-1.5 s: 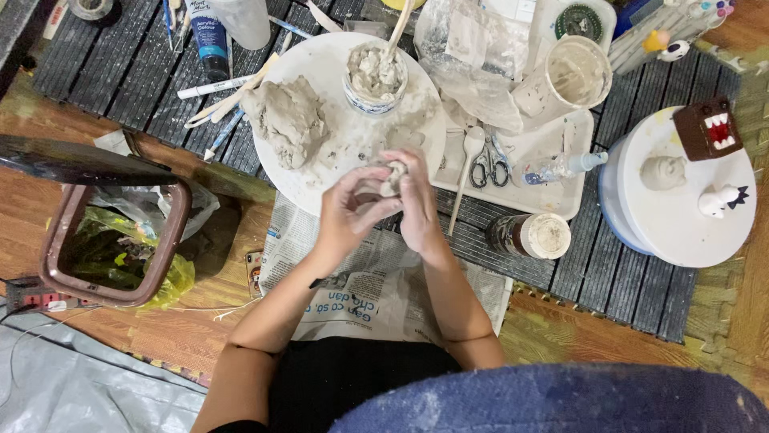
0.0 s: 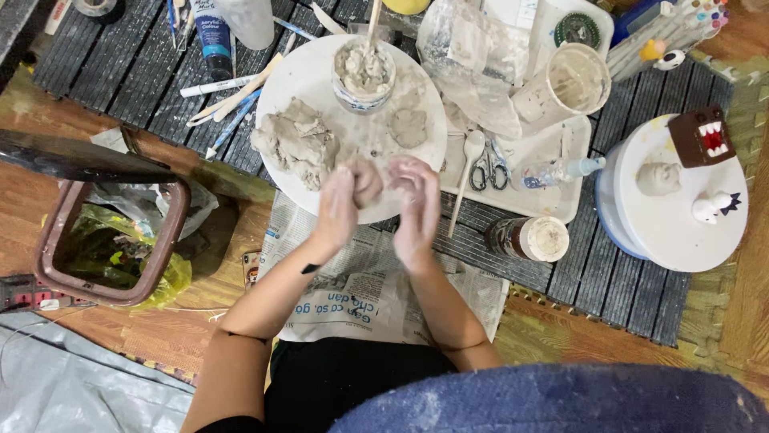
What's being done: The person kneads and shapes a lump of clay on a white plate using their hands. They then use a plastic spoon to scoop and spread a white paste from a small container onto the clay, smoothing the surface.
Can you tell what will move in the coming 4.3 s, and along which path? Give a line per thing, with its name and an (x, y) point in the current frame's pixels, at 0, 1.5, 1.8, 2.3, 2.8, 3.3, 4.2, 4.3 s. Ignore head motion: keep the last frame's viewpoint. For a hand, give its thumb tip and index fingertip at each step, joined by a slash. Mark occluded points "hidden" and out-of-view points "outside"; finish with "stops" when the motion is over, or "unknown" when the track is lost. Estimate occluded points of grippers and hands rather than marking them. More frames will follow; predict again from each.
small kneaded clay piece: (367, 183) (395, 177) (399, 179) (405, 175) (405, 165) (400, 174) (406, 167) (404, 154)
left hand: (343, 161)/(361, 189) (396, 185)/(397, 162) (397, 181)/(399, 168) (398, 189)/(399, 165) (398, 173)/(394, 152) (395, 180)/(403, 164) (395, 168)/(397, 154) (401, 183)/(381, 126)
right hand: (409, 188)/(402, 165) (411, 191)/(411, 167) (410, 188)/(412, 172) (411, 185)/(411, 163) (408, 180)/(407, 159) (405, 181)/(406, 166) (419, 171)/(416, 157) (418, 167)/(416, 147)

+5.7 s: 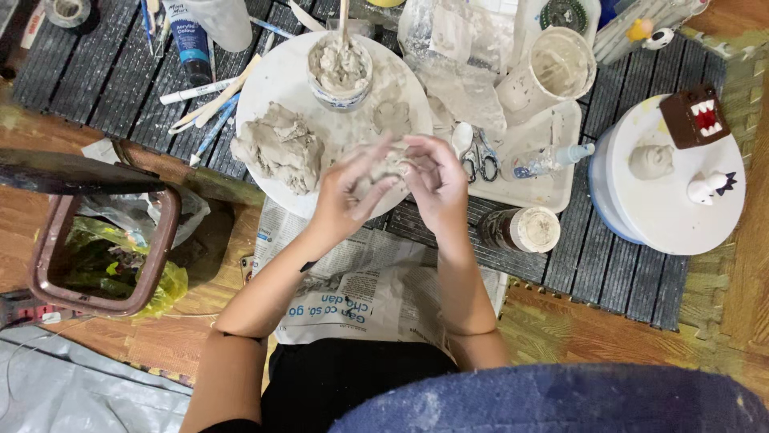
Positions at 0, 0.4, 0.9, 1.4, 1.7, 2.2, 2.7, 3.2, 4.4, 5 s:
small kneaded clay piece: (394, 162) (393, 172) (413, 158) (446, 154) (432, 163) (411, 169) (398, 172) (380, 172) hidden (415, 196)
left hand: (393, 185)/(391, 138) (387, 182)/(387, 158) (399, 173)/(406, 142) (413, 213)/(392, 145) (387, 188)/(393, 157) (356, 181)/(353, 152) (342, 179)/(342, 158) (364, 150)/(386, 126) (338, 192)/(372, 124) (404, 170)/(423, 122)
right hand: (402, 168)/(407, 140) (411, 168)/(414, 156) (423, 161)/(414, 129) (464, 143)/(441, 168) (467, 139)/(438, 153) (419, 152)/(406, 150) (404, 159)/(404, 126) (381, 181)/(371, 152) (364, 267)/(387, 188) (448, 194)/(464, 126)

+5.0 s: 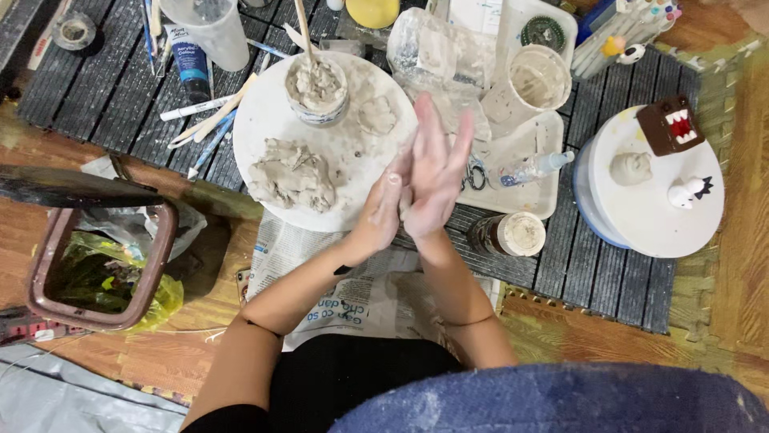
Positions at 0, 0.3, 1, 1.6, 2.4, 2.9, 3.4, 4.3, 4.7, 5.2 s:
small kneaded clay piece: (406, 196) (408, 198) (391, 226) (413, 209) (440, 188) (409, 179) (407, 172) (404, 183) (401, 175) (397, 184)
left hand: (395, 171)/(412, 129) (346, 154)/(399, 108) (390, 161)/(400, 112) (402, 153)/(410, 137) (436, 199)/(437, 179) (409, 186)/(404, 165) (403, 187)/(396, 163) (402, 193)/(391, 182) (397, 182)/(386, 168) (396, 190)/(386, 185)
right hand: (436, 193)/(449, 131) (457, 191)/(408, 190) (399, 210)/(387, 183) (433, 184)/(416, 170) (518, 181)/(485, 149) (421, 174)/(416, 165) (413, 178)/(410, 161) (412, 181)/(408, 176) (409, 179)/(405, 170) (406, 181)/(408, 174)

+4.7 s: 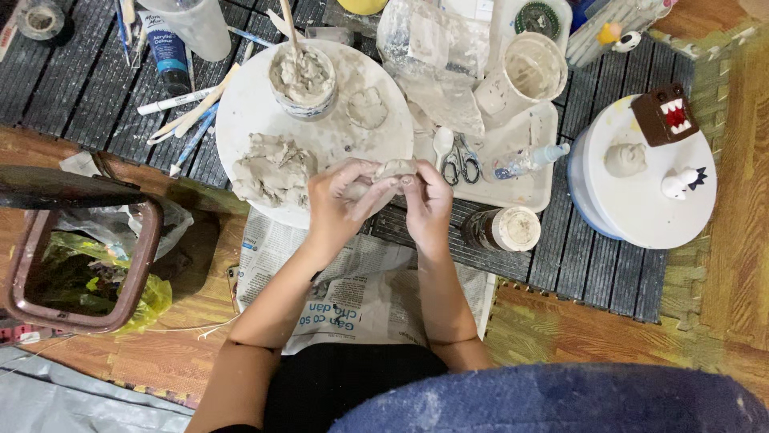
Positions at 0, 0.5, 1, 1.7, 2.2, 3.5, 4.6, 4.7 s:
small kneaded clay piece: (394, 172) (391, 182) (390, 178) (393, 180) (404, 179) (406, 167) (358, 164) (350, 168)
flat clay disc: (367, 107) (367, 107) (367, 107) (367, 107) (367, 107) (367, 107) (301, 155) (296, 157)
left hand: (391, 179)/(379, 165) (389, 188)/(379, 183) (381, 182)/(382, 171) (384, 180)/(385, 169) (405, 186)/(403, 169) (398, 182)/(389, 146) (317, 158)/(300, 132) (311, 156)/(302, 141)
right hand: (403, 175)/(398, 166) (399, 178)/(401, 171) (398, 177)/(395, 168) (409, 177)/(408, 171) (418, 178)/(419, 168) (416, 170)/(416, 155) (380, 171)/(386, 142) (373, 180)/(378, 149)

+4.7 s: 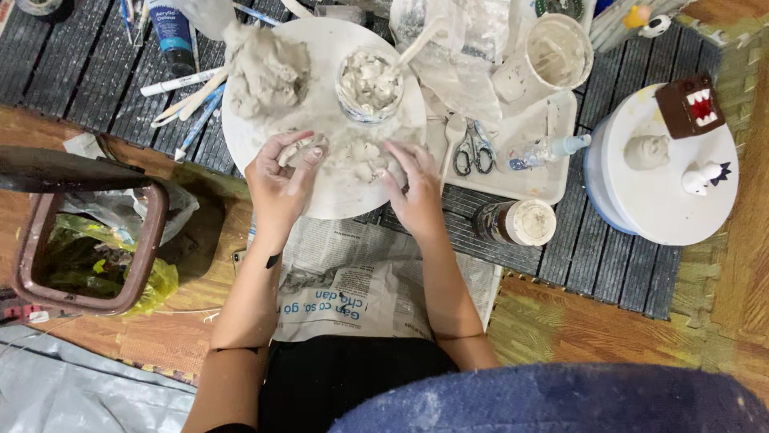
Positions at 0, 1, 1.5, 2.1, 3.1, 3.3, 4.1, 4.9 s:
small kneaded clay piece: (359, 160) (359, 162) (356, 163) (360, 177) (352, 170) stops
flat clay disc: (303, 149) (290, 139) stops
left hand: (319, 147)/(310, 131) (354, 188)/(348, 160) (365, 213)/(359, 182) (373, 215)/(358, 161) (378, 221)/(352, 187) (371, 226)/(355, 189) (358, 227)/(333, 171) (362, 221)/(334, 172)
right hand: (383, 173)/(389, 141) (350, 198)/(357, 171) (366, 200)/(374, 173) (375, 192)/(370, 165) (377, 186)/(362, 158) (383, 196)/(368, 175) (369, 192)/(354, 178) (358, 204)/(345, 175)

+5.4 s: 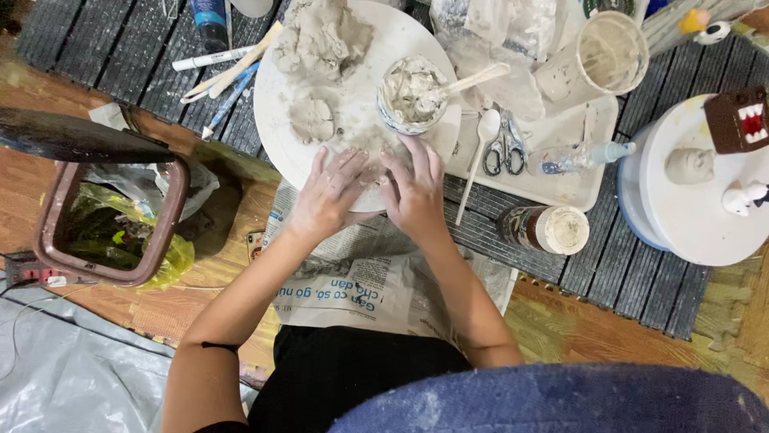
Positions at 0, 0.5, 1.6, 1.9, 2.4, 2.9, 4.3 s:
small kneaded clay piece: (374, 159) (378, 163) (366, 167) (367, 165) (369, 174) (322, 160) (328, 162)
flat clay disc: (312, 119) (312, 119) (310, 115) (325, 143) (350, 180) hidden hidden
left hand: (376, 213)/(371, 172) (376, 215)/(364, 181) (317, 129)/(290, 98) (326, 148)/(315, 131) (360, 180)/(360, 152) (306, 169)/(303, 154) (320, 212)/(304, 168)
right hand: (390, 181)/(384, 160) (405, 186)/(393, 157) (398, 189)/(386, 169) (384, 183)/(386, 157) (384, 181)/(392, 159) (344, 162)/(345, 152) (350, 184)/(341, 166)

